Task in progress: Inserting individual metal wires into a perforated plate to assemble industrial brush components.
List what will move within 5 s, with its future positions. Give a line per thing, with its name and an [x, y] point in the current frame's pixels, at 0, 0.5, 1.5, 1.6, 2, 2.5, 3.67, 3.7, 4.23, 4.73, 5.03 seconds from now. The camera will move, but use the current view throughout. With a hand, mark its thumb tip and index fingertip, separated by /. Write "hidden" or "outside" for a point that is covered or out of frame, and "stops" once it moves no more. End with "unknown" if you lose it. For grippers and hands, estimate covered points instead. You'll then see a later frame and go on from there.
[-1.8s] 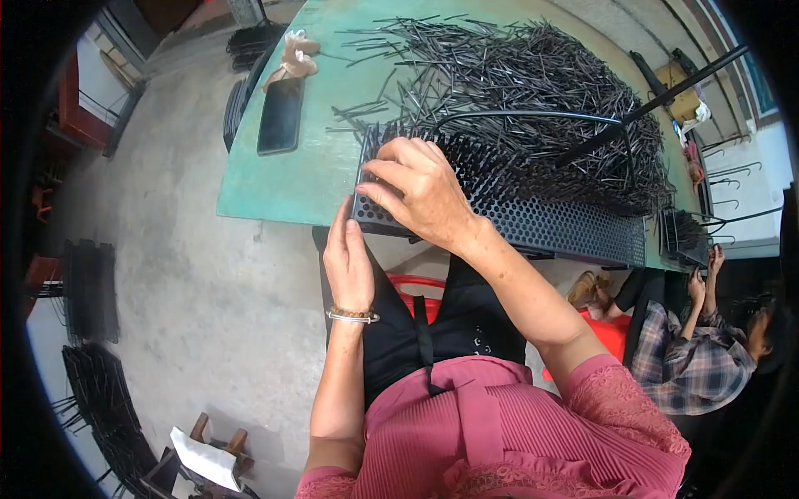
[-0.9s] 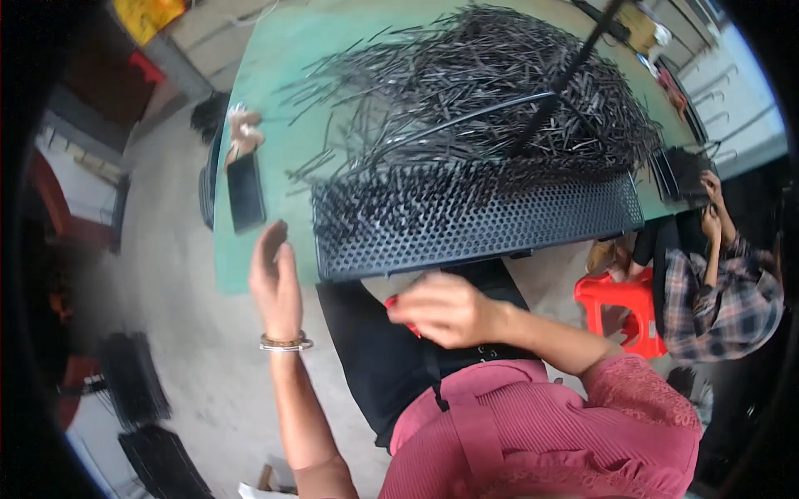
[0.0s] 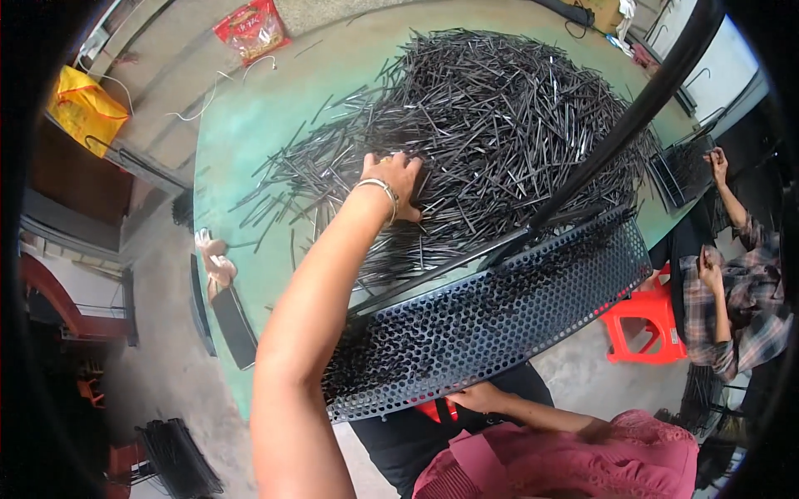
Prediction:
bundle of dark metal wires: hidden hidden [357, 206] [349, 209] [347, 208] [341, 202] [329, 176] [326, 173] [341, 167] [376, 169] [344, 155]
left hand: [416, 222]/[415, 164] [402, 223]/[412, 162] [358, 233]/[355, 193] [361, 251]/[353, 191] [354, 243]/[353, 185] [360, 231]/[347, 178] [359, 184]/[345, 170] [358, 188]/[344, 173] [371, 179]/[360, 168] [395, 187]/[378, 167] [367, 154]/[362, 152]

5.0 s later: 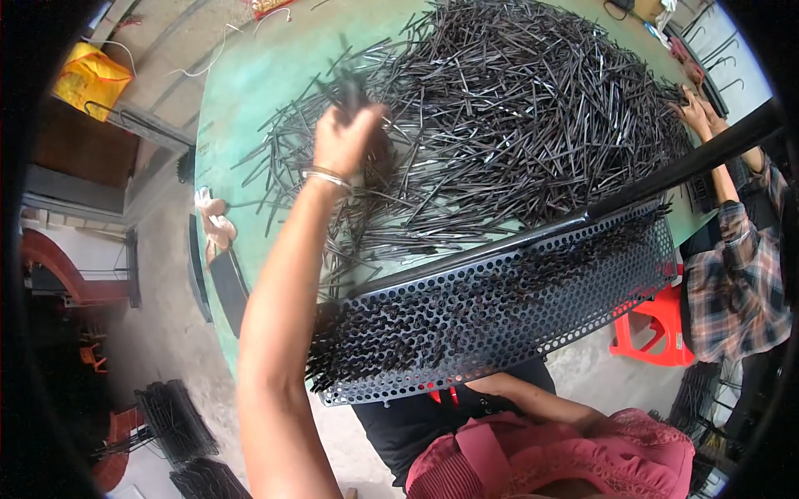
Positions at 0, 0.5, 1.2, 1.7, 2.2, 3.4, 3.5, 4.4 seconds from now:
bundle of dark metal wires: [355, 110] [288, 121] [257, 163] [288, 160] [242, 130] [412, 442] [414, 447] [387, 446]
left hand: [380, 110]/[374, 108] [280, 90]/[288, 95] [285, 156]/[276, 156] [303, 161]/[293, 159] [207, 111]/[225, 107] [422, 431]/[422, 419] [421, 440]/[420, 424] [400, 446]/[393, 415]
right hand: [446, 375]/[445, 373] [442, 372]/[439, 375] [449, 367]/[444, 366] [449, 366]/[444, 364] [440, 370]/[432, 367] [497, 386]/[493, 362] [451, 390]/[447, 365] [320, 386]/[304, 379]

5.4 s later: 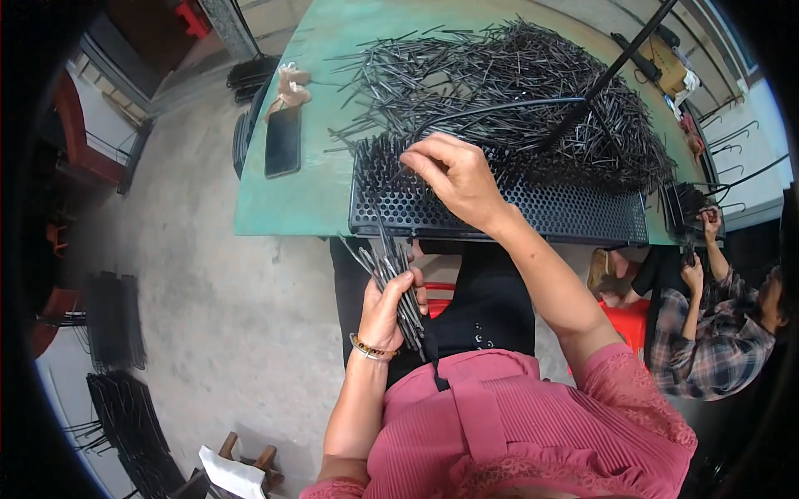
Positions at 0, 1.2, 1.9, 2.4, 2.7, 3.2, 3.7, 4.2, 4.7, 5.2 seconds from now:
bundle of dark metal wires: [397, 289] [398, 294] [407, 290] [416, 335] [412, 337] [411, 315] [404, 297] [398, 298] [384, 299] [372, 292]
single dark metal wire: hidden [398, 249] [420, 169] [408, 182] [396, 185] hidden hidden hidden hidden hidden
left hand: [408, 273]/[407, 258] [419, 296]/[403, 255] [427, 295]/[423, 282] [435, 341]/[431, 331] [430, 341]/[430, 332] [428, 314]/[427, 305] [424, 310]/[421, 297] [415, 303]/[416, 290] [401, 296]/[406, 282] [388, 281]/[387, 270]
right hand: [413, 159]/[412, 155] [393, 233]/[402, 239] [420, 167]/[422, 166] [404, 186]/[405, 177] [402, 188]/[399, 174] [403, 196]/[388, 180] [373, 254]/[371, 254] [359, 176]/[352, 156] [353, 201]/[347, 191] [382, 232]/[380, 234]

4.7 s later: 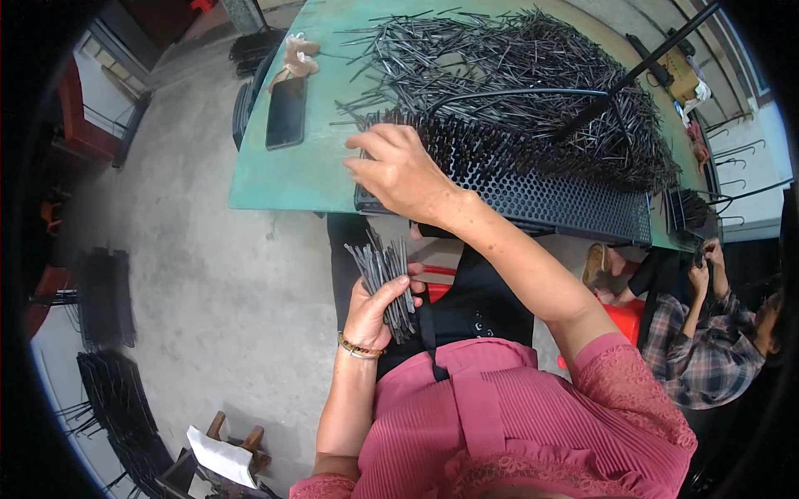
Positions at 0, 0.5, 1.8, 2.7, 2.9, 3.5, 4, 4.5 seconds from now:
single dark metal wire: hidden [400, 240] [362, 167] hidden hidden hidden hidden hidden
single dark metal wire: hidden hidden hidden [410, 255] [417, 254] [398, 154] [388, 166] hidden
left hand: [405, 279]/[410, 265] [392, 262]/[391, 251] [418, 278]/[420, 265] [406, 263]/[405, 250] [404, 259]/[405, 248] [402, 260]/[402, 251] stops
right hand: [360, 176]/[354, 165] [390, 210]/[388, 212] [378, 175]/[370, 158] [395, 242]/[398, 240] [406, 229]/[410, 231] [404, 147]/[407, 134] [391, 164]/[399, 153] [390, 168]/[391, 140]

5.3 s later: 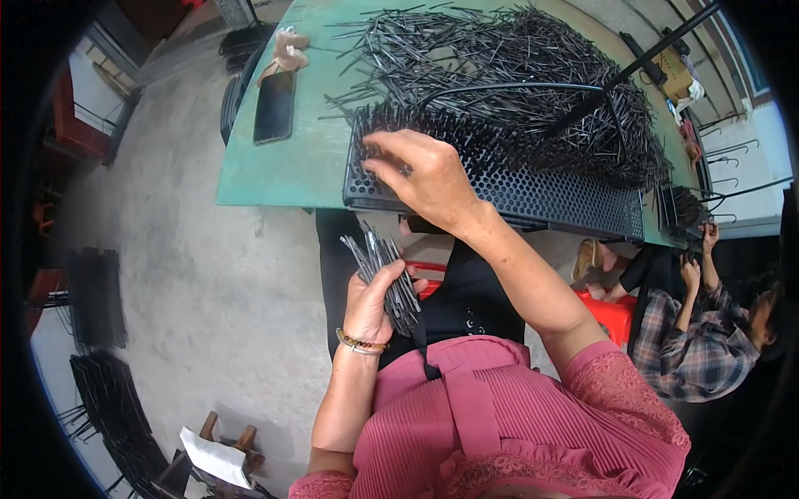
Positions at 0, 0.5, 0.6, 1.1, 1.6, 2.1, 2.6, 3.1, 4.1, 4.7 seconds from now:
bundle of dark metal wires: [386, 274] [386, 276] [386, 275] [385, 273] [376, 270] [354, 269] [364, 269] [376, 277] [381, 276] [384, 276]
left hand: [400, 263]/[401, 254] [400, 264]/[403, 256] [399, 263]/[401, 255] [396, 260]/[399, 250] [387, 254]/[390, 242] [356, 246]/[363, 228] [369, 248]/[376, 234] [388, 261]/[394, 246] [393, 263]/[400, 245] [396, 264]/[403, 246]
right hand: [376, 167]/[373, 143] [379, 166]/[377, 146] [380, 167]/[378, 147] [386, 168]/[384, 151] [387, 167]/[385, 150] [416, 285]/[383, 282] [412, 239]/[405, 225] [374, 145]/[374, 130] [366, 171]/[365, 158] [366, 170]/[364, 157]

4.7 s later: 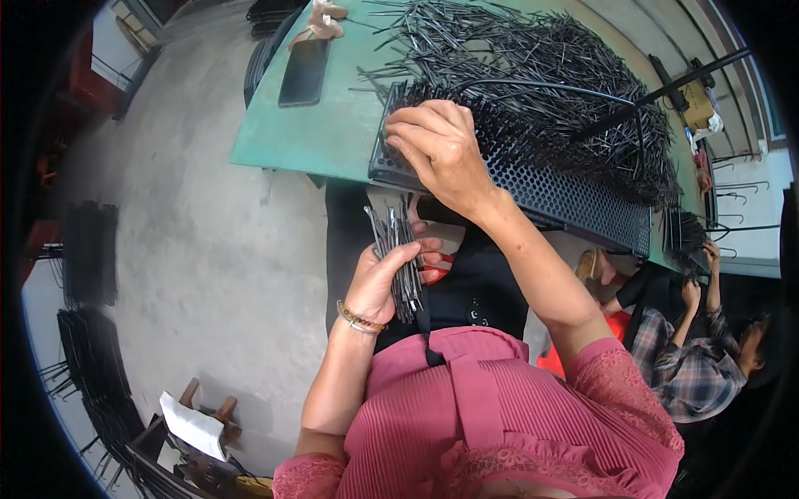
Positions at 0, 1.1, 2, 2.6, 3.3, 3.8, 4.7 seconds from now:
bundle of dark metal wires: [398, 253] [401, 250] [397, 224] [411, 235] [425, 252] [419, 239] [419, 241]
single dark metal wire: hidden hidden hidden hidden [479, 182] [465, 129] hidden
left hand: [414, 243]/[420, 226] [414, 240]/[427, 230] [421, 214]/[417, 198] [429, 231]/[431, 220] [444, 251]/[447, 243] [439, 243]/[441, 233] [441, 243]/[445, 232]
right hand: [398, 142]/[398, 129] [393, 144]/[391, 129] [479, 207]/[444, 199] [469, 217]/[449, 210] [482, 183]/[493, 146] [466, 140]/[476, 106] [453, 215]/[444, 216]

